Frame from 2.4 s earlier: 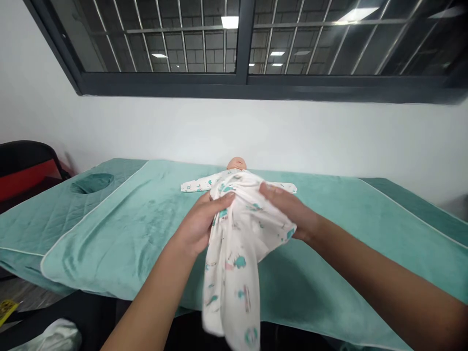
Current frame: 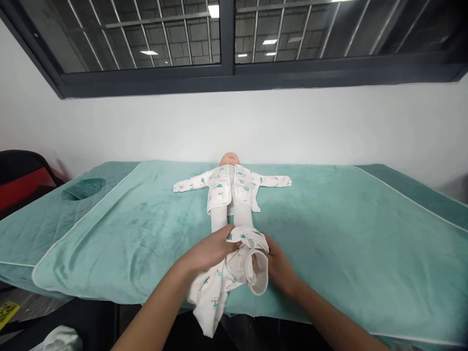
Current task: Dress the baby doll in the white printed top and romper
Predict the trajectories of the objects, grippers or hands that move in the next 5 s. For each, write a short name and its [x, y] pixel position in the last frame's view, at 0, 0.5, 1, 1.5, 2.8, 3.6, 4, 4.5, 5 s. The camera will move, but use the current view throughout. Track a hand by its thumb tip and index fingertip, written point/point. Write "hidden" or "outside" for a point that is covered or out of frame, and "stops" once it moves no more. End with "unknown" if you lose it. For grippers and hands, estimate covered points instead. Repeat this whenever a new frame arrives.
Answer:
white printed romper pants: [230, 270] [232, 249] [232, 231] [225, 229] [227, 233] [223, 226] [221, 263] [220, 262] [218, 257]
left hand: [243, 243]/[245, 240] [233, 225]/[237, 219] [230, 210]/[230, 208] [211, 207]/[203, 212] [226, 212]/[229, 209] [214, 202]/[217, 200] [207, 256]/[206, 249] [207, 256]/[209, 250] [206, 247]/[211, 239]
right hand: [251, 247]/[249, 247] [256, 226]/[247, 222] [257, 214]/[256, 213] [262, 217]/[258, 215] [225, 195]/[219, 194] [218, 220]/[215, 222] [214, 248]/[224, 240] [212, 246]/[222, 242] [209, 240]/[219, 241]

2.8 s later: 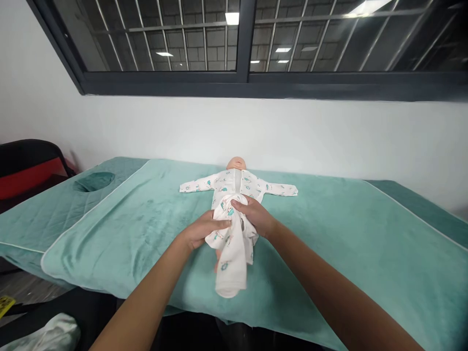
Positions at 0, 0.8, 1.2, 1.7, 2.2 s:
white printed romper pants: [233, 239] [229, 231] [224, 268] [223, 267] [222, 262]
left hand: [233, 217]/[235, 214] [221, 206]/[223, 204] [211, 259]/[209, 252] [210, 260]/[212, 253] [211, 251]/[215, 242]
right hand: [233, 201]/[226, 198] [224, 225]/[220, 226] [218, 253]/[227, 245] [216, 250]/[225, 247] [213, 244]/[223, 245]

